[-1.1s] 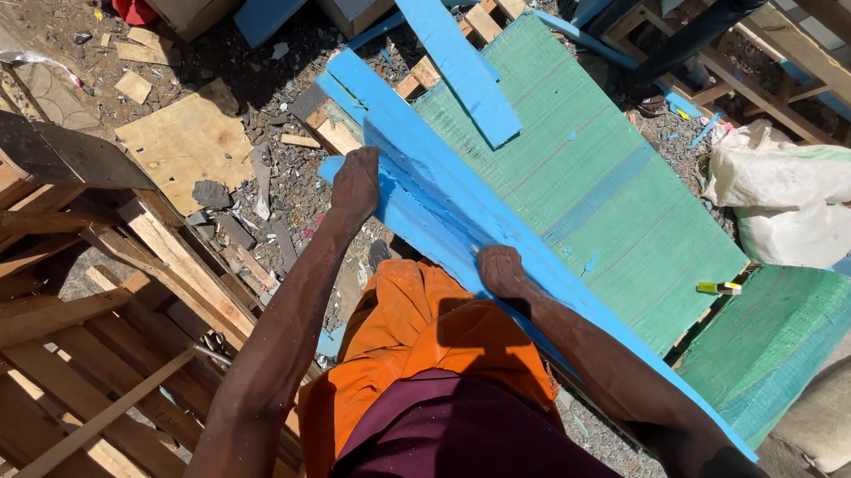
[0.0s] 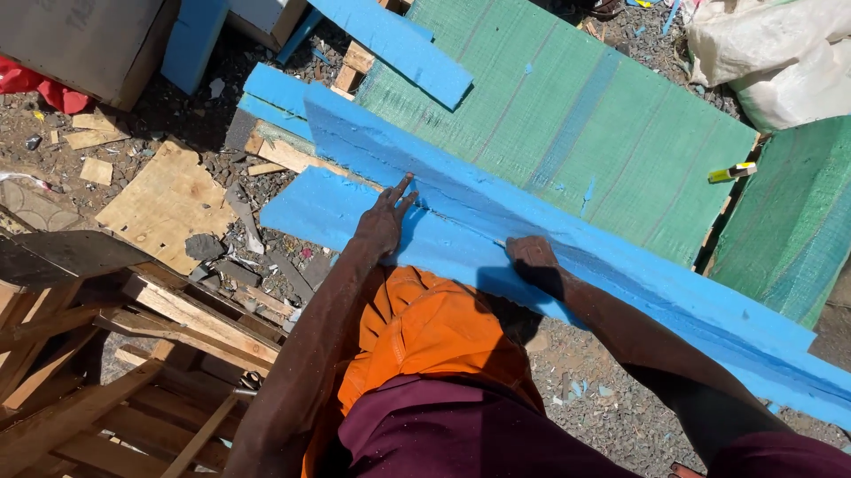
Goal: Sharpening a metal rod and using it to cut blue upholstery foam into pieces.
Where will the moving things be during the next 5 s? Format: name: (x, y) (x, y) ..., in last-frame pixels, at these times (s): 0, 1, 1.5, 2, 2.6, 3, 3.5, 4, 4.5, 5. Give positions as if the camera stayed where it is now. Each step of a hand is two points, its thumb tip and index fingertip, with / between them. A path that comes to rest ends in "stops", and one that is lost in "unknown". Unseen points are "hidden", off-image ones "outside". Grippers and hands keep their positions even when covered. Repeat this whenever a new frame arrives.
thin metal cutting rod: (500, 244) (646, 306) (627, 302) (642, 315) (764, 356) (787, 366) outside outside outside outside
long blue foam strip with tapered end: (492, 263) (532, 291) (540, 294) (573, 317) (594, 331) (614, 336) (655, 361) (744, 393) (730, 414) (703, 396)
left hand: (388, 236)/(418, 193) (387, 221)/(418, 197) (544, 286)/(541, 277) (544, 298)/(565, 259) (560, 298)/(568, 270) (674, 345)/(673, 319) (664, 362)/(671, 324) (791, 411)/(760, 379) (747, 427)/(724, 410) (717, 411)/(707, 388)
right hand: (533, 243)/(529, 243) (651, 298)/(654, 307) (648, 305)/(657, 315) (663, 326)/(662, 337) (775, 355)/(786, 377) (803, 366)/(805, 382) outside outside outside outside

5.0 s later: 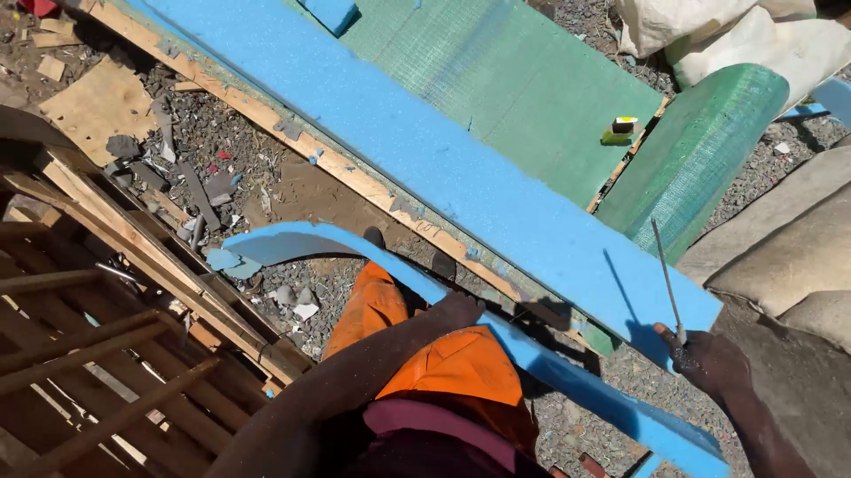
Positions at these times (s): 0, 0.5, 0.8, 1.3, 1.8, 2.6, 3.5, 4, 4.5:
thin metal cutting rod: (668, 281) (481, 232) (497, 207) (509, 186) (548, 219) (572, 258) (628, 190) (624, 300) (599, 312)
long blue foam strip with tapered end: (459, 308) (443, 288) (436, 292) (441, 290) (469, 293) (320, 163) (364, 132) stops
long wide blue foam sheet: (425, 166) (442, 156) (440, 148) (424, 123) (438, 113) (464, 131) stops
left hand: (472, 329)/(478, 309) (474, 304)/(474, 302) (465, 307)/(467, 303) (470, 302)/(474, 293) (451, 292)/(449, 293) (458, 233)/(455, 204) unknown
right hand: (657, 334)/(678, 361) (507, 259)/(532, 247) (542, 225)/(551, 207) (546, 215)/(558, 230) (583, 241)/(604, 260) (582, 294)/(583, 264) (625, 231)/(630, 233) (598, 328)/(607, 330) (582, 327)/(581, 340)

